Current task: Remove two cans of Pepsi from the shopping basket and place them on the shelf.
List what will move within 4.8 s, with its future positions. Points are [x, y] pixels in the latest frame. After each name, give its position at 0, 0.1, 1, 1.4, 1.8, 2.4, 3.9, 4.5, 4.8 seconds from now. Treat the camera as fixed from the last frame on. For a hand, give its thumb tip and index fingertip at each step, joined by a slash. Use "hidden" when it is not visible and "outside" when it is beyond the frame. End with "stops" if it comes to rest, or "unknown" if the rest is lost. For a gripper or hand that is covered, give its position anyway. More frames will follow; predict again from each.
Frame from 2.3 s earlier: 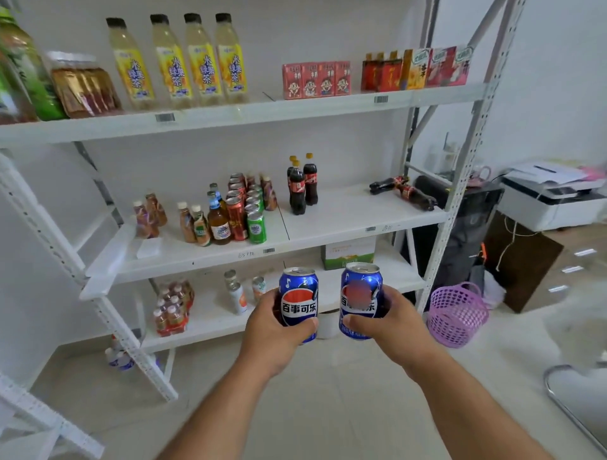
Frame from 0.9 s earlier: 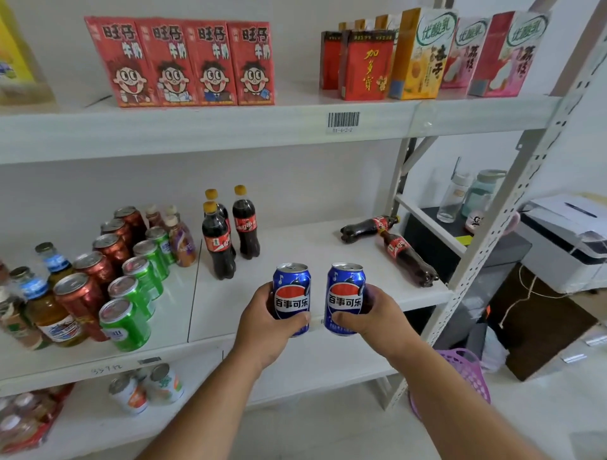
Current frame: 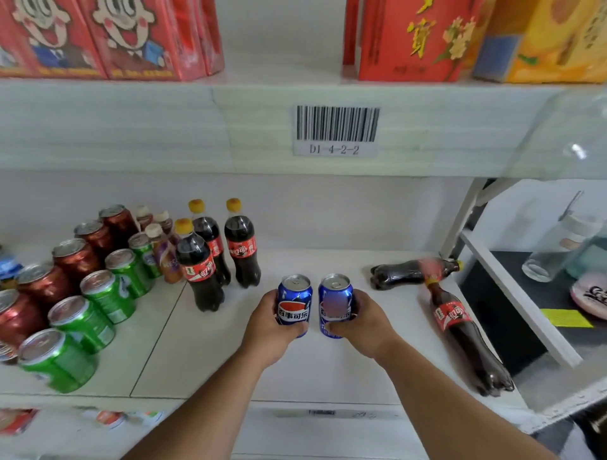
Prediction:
blue Pepsi can: [294, 304] [293, 300] [293, 286] [297, 270] [299, 265] [300, 265] hidden hidden hidden
blue Pepsi can: [336, 304] [333, 302] [329, 290] [331, 273] [333, 264] [333, 265] hidden hidden hidden
left hand: [306, 330]/[290, 295] [305, 325]/[289, 293] [301, 308]/[287, 288] [305, 292]/[292, 275] [307, 287]/[293, 272] [286, 307]/[263, 282] unknown
right hand: [330, 332]/[335, 304] [327, 328]/[334, 300] [320, 307]/[336, 299] [321, 288]/[337, 280] [323, 280]/[338, 274] [309, 307]/[326, 285] unknown

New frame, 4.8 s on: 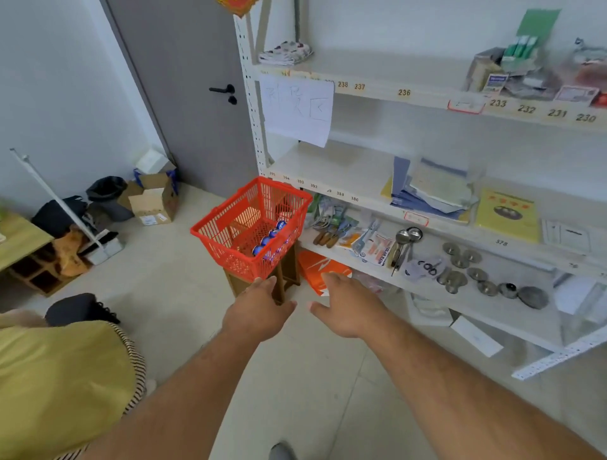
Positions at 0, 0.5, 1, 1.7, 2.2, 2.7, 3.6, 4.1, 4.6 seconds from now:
blue Pepsi can: [260, 251] [260, 251] [260, 251] [260, 251] [262, 249] [260, 261] [252, 268] [250, 264] [242, 229]
blue Pepsi can: [267, 243] [267, 243] [267, 243] [267, 243] [270, 241] [265, 246] [263, 255] [268, 258] [262, 223]
left hand: [297, 300]/[277, 282] [270, 238]/[264, 235] [265, 216]/[259, 218] [259, 234]/[254, 238] [268, 241]/[257, 256] [259, 261]/[244, 269] [262, 263]/[254, 270] [261, 258]/[249, 267] [252, 229]/[245, 228]
right hand: [308, 300]/[324, 271] [280, 236]/[292, 220] [281, 207]/[290, 208] [265, 219]/[271, 219] [275, 241]/[278, 240] [271, 241]/[271, 243] [264, 255]/[268, 253] [258, 259]/[269, 258] [254, 226]/[262, 225]

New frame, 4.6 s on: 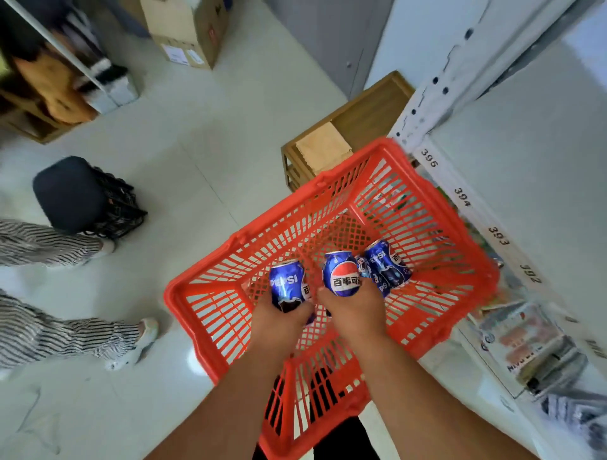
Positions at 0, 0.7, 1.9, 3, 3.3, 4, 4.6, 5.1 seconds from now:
blue Pepsi can: [290, 288] outside hidden hidden hidden hidden hidden hidden
blue Pepsi can: [341, 278] outside hidden hidden hidden hidden hidden hidden
left hand: [312, 302]/[297, 295] outside unknown
right hand: [320, 292]/[338, 285] outside unknown

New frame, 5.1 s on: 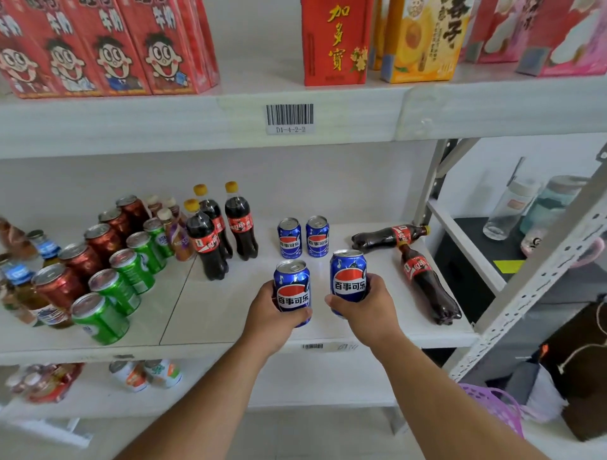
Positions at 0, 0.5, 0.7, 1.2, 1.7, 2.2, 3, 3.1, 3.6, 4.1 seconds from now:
blue Pepsi can: [292, 291] [291, 275] [291, 271] [289, 267] [290, 268] [292, 259] stops
blue Pepsi can: [348, 281] [338, 269] [332, 264] [323, 265] [323, 266] [318, 256] [318, 253] [318, 253] [318, 253] hidden
left hand: [311, 312]/[290, 283] [304, 296]/[292, 270] [306, 291]/[291, 265] [306, 283]/[288, 259] [293, 288]/[283, 270] [296, 277]/[284, 259] [290, 275]/[272, 258] [285, 276]/[266, 258] [223, 314]/[197, 288] outside
right hand: [327, 298]/[355, 276] [319, 283]/[346, 265] [314, 279]/[339, 260] [306, 281]/[328, 259] [321, 281]/[333, 269] [317, 270]/[328, 261] [321, 271]/[338, 259] [320, 274]/[336, 262] [237, 313]/[243, 279] outside

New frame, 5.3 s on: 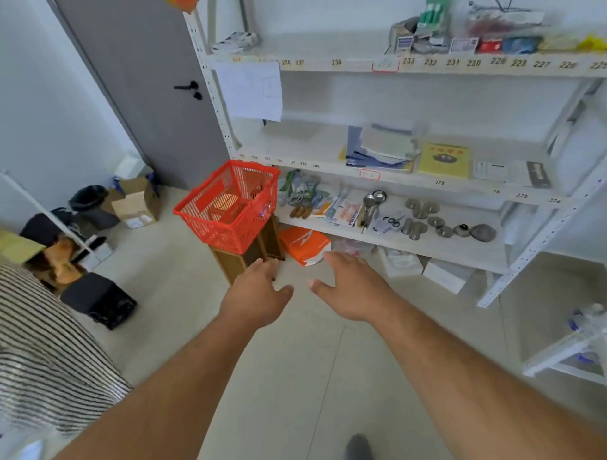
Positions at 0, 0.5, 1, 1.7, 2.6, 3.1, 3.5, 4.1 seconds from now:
left hand: [292, 282]/[275, 256] [258, 220]/[249, 213] [227, 189]/[223, 189] [232, 172]/[226, 175] [249, 199]/[248, 200] [255, 213]/[253, 205] [256, 213]/[251, 220] [261, 212]/[250, 226]
right hand: [310, 280]/[326, 255] [271, 209]/[285, 197] [235, 181]/[245, 175] [241, 166]/[251, 168] [261, 193]/[262, 195] [264, 203]/[265, 203] [262, 207]/[263, 206] [260, 216]/[259, 216]

